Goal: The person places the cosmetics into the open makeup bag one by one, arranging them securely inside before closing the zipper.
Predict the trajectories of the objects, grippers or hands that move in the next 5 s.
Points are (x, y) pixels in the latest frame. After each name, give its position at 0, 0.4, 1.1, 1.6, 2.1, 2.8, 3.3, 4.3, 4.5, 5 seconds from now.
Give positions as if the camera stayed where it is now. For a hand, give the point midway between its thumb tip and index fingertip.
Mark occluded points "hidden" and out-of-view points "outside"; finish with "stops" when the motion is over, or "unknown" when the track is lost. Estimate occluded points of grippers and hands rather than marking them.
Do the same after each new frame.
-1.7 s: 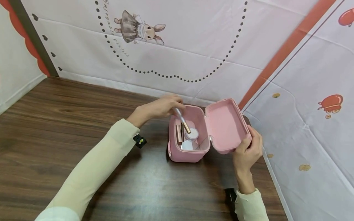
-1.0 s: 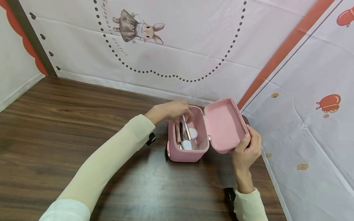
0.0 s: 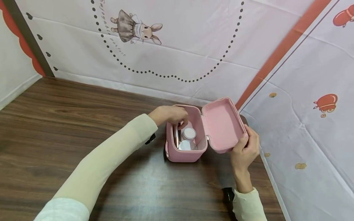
right hand: (244, 129) (244, 130) (243, 130) (241, 130) (236, 128) (226, 128) (198, 133) (171, 144) (171, 145) (192, 137)

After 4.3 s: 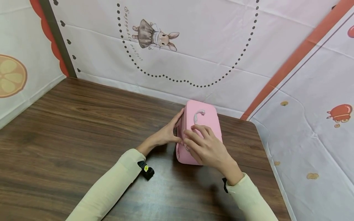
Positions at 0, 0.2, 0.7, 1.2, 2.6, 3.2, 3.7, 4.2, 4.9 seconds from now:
left hand: (182, 125) (182, 125) (184, 127) (197, 146) stops
right hand: (184, 144) (183, 144) (205, 138) (221, 141) (216, 152) (215, 157) (216, 156) (212, 157) (215, 159)

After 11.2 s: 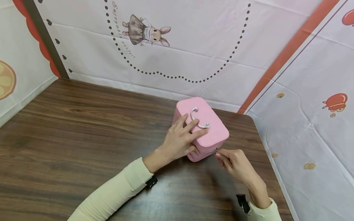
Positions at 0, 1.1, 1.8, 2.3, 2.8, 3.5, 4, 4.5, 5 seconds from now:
left hand: (199, 139) (201, 139) (202, 139) (202, 139) (203, 140) (206, 140) (202, 135) (194, 129) (195, 130)

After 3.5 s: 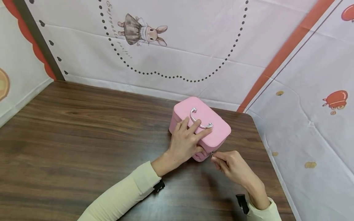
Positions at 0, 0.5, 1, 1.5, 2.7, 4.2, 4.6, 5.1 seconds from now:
left hand: (206, 141) (201, 135) (193, 129) (194, 130) (196, 129) (199, 129) (201, 130) (196, 125)
right hand: (212, 164) (214, 163) (213, 163) (214, 163) (214, 161) (212, 158) stops

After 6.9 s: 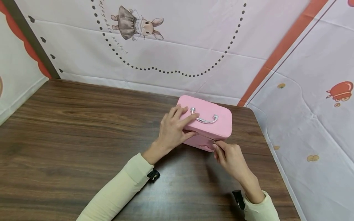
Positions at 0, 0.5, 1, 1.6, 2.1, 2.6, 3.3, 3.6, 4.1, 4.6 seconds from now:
left hand: (196, 125) (197, 127) (198, 128) (200, 130) (202, 131) (203, 132) (190, 133) (182, 128) (186, 134) (189, 136)

